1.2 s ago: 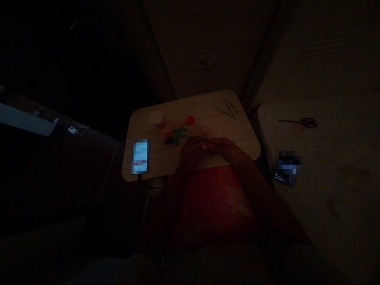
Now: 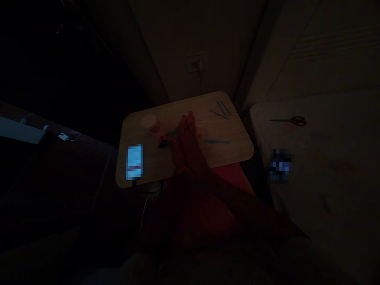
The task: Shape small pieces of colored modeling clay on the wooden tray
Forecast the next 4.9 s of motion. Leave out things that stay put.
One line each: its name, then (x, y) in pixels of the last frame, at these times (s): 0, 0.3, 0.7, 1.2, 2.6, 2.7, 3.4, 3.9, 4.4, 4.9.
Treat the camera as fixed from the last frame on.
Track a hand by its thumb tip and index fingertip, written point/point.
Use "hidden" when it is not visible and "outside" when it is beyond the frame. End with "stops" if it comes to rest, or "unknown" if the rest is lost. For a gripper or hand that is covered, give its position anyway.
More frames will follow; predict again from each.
left hand: (194, 149)/(200, 120) (201, 144)/(209, 134) (205, 143)/(205, 141) (203, 149)/(202, 144) (204, 150)/(205, 147) (203, 149)/(204, 145) (203, 151)/(205, 146) (204, 152)/(204, 150) (205, 152)/(207, 145) (205, 150)/(204, 147)
right hand: (169, 166)/(185, 123) (206, 126)/(211, 104) (225, 121)/(212, 121) (199, 146)/(199, 152) (199, 151)/(198, 151) (199, 150)/(196, 150) (199, 150)/(200, 151) (200, 154)/(202, 154) (205, 149)/(201, 148) (202, 149)/(199, 148)

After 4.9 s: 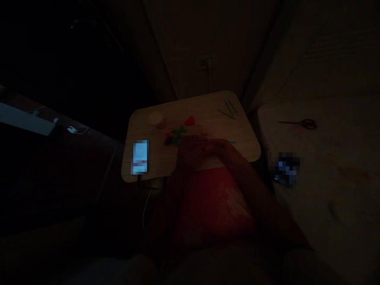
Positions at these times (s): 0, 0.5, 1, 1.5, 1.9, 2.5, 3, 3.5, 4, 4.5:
right hand: (208, 148)/(205, 146) (207, 150)/(203, 150) (208, 154)/(205, 152) (207, 157)/(206, 155) (209, 150)/(202, 150) (207, 150)/(203, 149) (205, 149)/(204, 148) (208, 150)/(201, 146) (208, 149)/(203, 146) (208, 151)/(204, 150)

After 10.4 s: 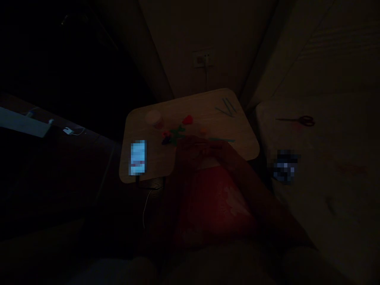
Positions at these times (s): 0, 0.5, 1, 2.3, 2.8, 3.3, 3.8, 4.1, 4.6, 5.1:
right hand: (203, 153)/(204, 151) (203, 152)/(204, 151) (203, 153)/(204, 151) (209, 155)/(209, 155) (211, 149)/(205, 150) (208, 152)/(204, 150) stops

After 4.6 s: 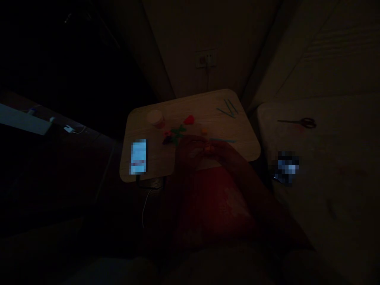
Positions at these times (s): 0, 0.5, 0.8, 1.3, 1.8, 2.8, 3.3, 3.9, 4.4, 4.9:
right hand: (209, 150)/(206, 147) (208, 152)/(204, 149) (208, 154)/(204, 151) (208, 155)/(207, 152) (209, 152)/(205, 151) (206, 147)/(207, 150) (205, 151)/(208, 148) (206, 150)/(207, 147) (209, 144)/(210, 149) (215, 146)/(213, 142)

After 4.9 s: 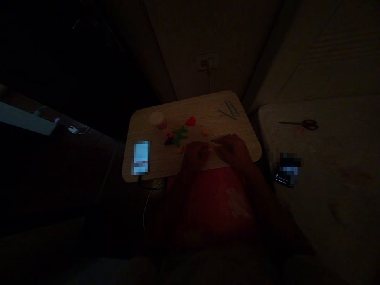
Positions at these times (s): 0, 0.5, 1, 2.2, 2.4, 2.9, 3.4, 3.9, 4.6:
light blue plastic sculpting tool: (222, 142) (219, 145) (215, 151) (214, 150) (214, 149) (219, 146) (214, 146) (212, 146) (216, 145)
right hand: (216, 147)/(214, 143) (222, 144)/(220, 144) (214, 153)/(214, 156) (212, 153)/(211, 152) (213, 153)/(213, 153) (221, 147)/(219, 148) (212, 144)/(213, 146) (212, 144)/(213, 146) (216, 146)/(215, 147)

